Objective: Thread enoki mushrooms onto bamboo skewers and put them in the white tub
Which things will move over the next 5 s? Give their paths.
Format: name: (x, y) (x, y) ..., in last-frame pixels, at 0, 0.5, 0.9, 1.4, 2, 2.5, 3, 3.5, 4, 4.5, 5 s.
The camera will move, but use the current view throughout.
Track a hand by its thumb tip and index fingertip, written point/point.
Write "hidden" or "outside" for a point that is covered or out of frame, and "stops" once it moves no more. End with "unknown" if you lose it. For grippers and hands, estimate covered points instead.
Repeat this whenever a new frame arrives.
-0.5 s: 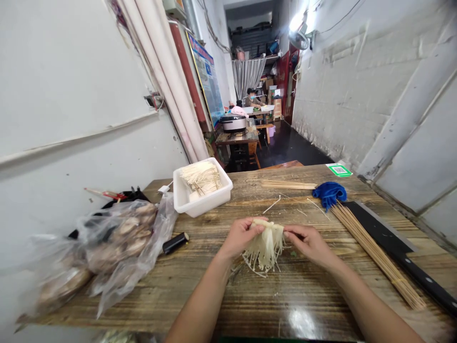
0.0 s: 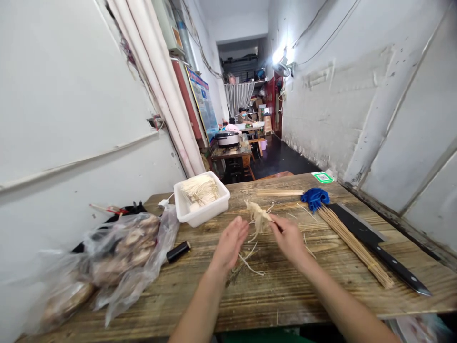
enoki mushrooms on bamboo skewer: (258, 215) (248, 230) (250, 231) (249, 242) (248, 255) (247, 257) (246, 259) (247, 254) (246, 253) (224, 255) (221, 244)
small enoki mushroom bunch: hidden hidden hidden hidden hidden hidden hidden hidden hidden (274, 259) (290, 246)
left hand: (240, 215)/(243, 214) (235, 228)/(242, 223) (236, 225)/(243, 225) (234, 235)/(227, 219) (242, 234)/(246, 229) (240, 235)/(244, 233) (237, 238)/(242, 236) (240, 234)/(244, 231) (240, 233)/(244, 231) (222, 231)/(225, 229) (217, 220)/(220, 221)
right hand: (270, 224)/(264, 218) (254, 263)/(248, 250) (254, 247)/(248, 238) (258, 231)/(254, 231) (253, 239)/(250, 238) (251, 241)/(251, 243) (253, 242)/(251, 244) (250, 239)/(250, 240) (250, 240)/(252, 243) (266, 236)/(273, 241) (287, 223)/(293, 229)

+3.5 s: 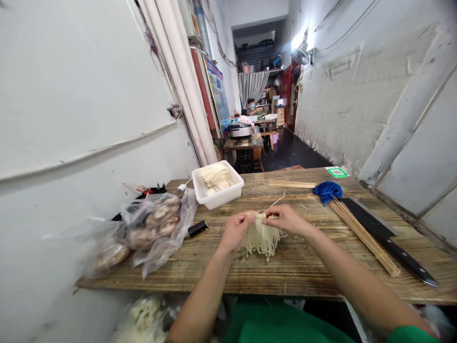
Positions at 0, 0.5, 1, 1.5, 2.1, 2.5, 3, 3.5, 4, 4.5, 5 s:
enoki mushrooms on bamboo skewer: (261, 233) (259, 233) (239, 233) (237, 224) (253, 214) (266, 224) (270, 236) (274, 219) (268, 223) (271, 228) (267, 229)
small enoki mushroom bunch: hidden hidden (286, 239) (300, 232) (298, 236) stops
left hand: (255, 215)/(258, 215) (255, 215)/(257, 215) (238, 212)/(240, 212) (233, 203)/(235, 205) (253, 200)/(254, 201) (263, 216)/(264, 202) (277, 221)/(276, 225) (272, 215)/(278, 210) (274, 208)/(277, 213) (277, 218)/(276, 219) (275, 219)/(275, 220)
right hand: (264, 221)/(263, 222) (264, 222)/(265, 225) (278, 221)/(284, 226) (297, 212)/(302, 218) (305, 204)/(301, 197) (286, 218)/(277, 215) (287, 220)/(280, 218) (293, 217)/(286, 215) (290, 218)/(283, 217) (279, 218)/(275, 219) (279, 219)/(281, 225)

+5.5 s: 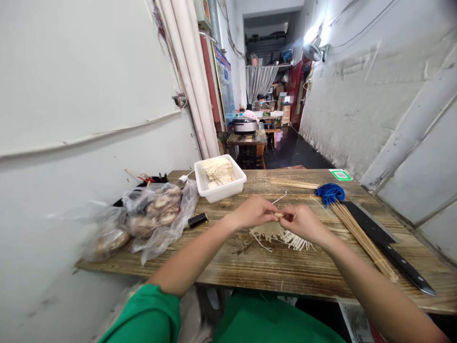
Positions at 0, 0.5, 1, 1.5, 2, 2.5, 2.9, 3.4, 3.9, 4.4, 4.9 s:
enoki mushrooms on bamboo skewer: (268, 230) (272, 223) (272, 220) (255, 201) (216, 156) (215, 164) stops
bamboo skewer: hidden hidden hidden hidden hidden hidden hidden hidden hidden (319, 200) (339, 250)
left hand: (279, 219)/(282, 216) (276, 218)/(280, 208) (270, 208)/(273, 205) (236, 188)/(237, 182) (236, 211)/(240, 205) (241, 216)/(246, 208) (239, 215)/(244, 208) (239, 215)/(243, 209) (240, 216)/(245, 210) (240, 216)/(244, 212) (300, 224)/(292, 223)
right hand: (281, 218)/(282, 225) (286, 218)/(286, 224) (286, 215)/(281, 214) (293, 202)/(288, 202) (244, 160)/(243, 161) (226, 166)/(229, 171) (259, 168)/(258, 167) (292, 193)/(295, 189) (282, 189)/(284, 187) (326, 211)/(322, 206) (354, 264)/(344, 256)

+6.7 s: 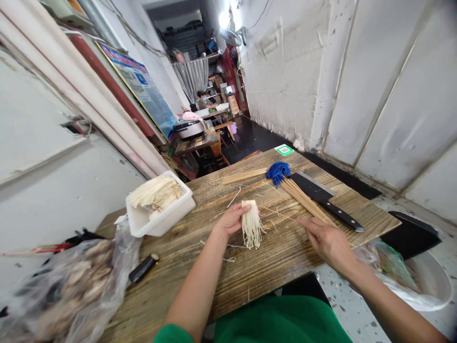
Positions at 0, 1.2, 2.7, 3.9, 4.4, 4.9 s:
small enoki mushroom bunch: (251, 223) (253, 225) (255, 226) (250, 227) (250, 236) (260, 227)
bamboo skewer: (283, 216) (287, 217) (289, 218) (274, 216) (274, 218) (278, 215)
left hand: (252, 208)/(256, 206) (254, 209)/(258, 208) (258, 212)/(262, 213) (252, 216)/(261, 208) (255, 221)/(265, 220) (259, 220)/(268, 213)
right hand: (307, 227)/(297, 221) (310, 227)/(297, 220) (309, 225)/(295, 220) (288, 222)/(276, 217) (292, 223)/(276, 219) (292, 221)/(277, 215)

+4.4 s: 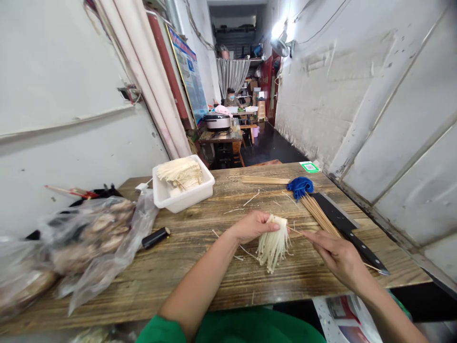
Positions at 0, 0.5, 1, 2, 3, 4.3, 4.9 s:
small enoki mushroom bunch: (273, 241) (283, 236) (279, 234) (275, 237) (272, 244) (236, 214) (236, 214)
left hand: (282, 229)/(288, 231) (288, 229)/(293, 224) (275, 218)/(281, 216) (272, 217)/(280, 215) (280, 228)/(284, 217) (224, 225)/(230, 226) (234, 230)/(233, 232)
right hand: (315, 242)/(299, 233) (317, 240)/(302, 230) (315, 238)/(296, 225) (314, 240)/(295, 227) (296, 235)/(286, 230) (246, 190)/(247, 194) (201, 170)/(203, 171)

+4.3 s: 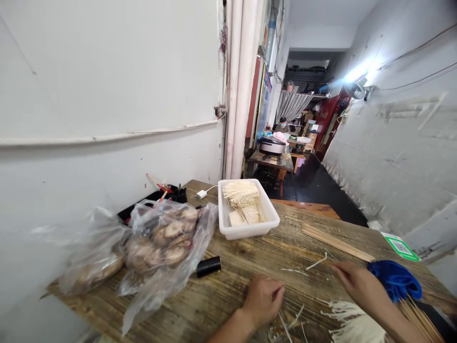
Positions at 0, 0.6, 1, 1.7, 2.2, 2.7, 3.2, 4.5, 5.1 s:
enoki mushrooms on bamboo skewer: (241, 191) (241, 190) (242, 187) (267, 211) (280, 260) (282, 267) (282, 267) hidden hidden
enoki mushrooms on bamboo skewer: hidden hidden hidden (241, 192) (241, 192) (241, 192) (242, 191) (284, 262) (282, 267)
left hand: (282, 289)/(287, 292) (287, 299)/(286, 301) (288, 301)/(288, 304) (257, 249)/(272, 248) (258, 250)/(273, 254) (261, 261)/(248, 245) (259, 267)/(258, 248) (257, 251)/(272, 261) (248, 254)/(252, 249)
right hand: (321, 255)/(317, 258) (258, 198)/(259, 199) (260, 188)/(258, 191) (300, 227)/(294, 225) (307, 277)/(303, 281) (292, 236)/(291, 244) (254, 197)/(258, 199) (313, 284)/(311, 290) (273, 215)/(275, 219)

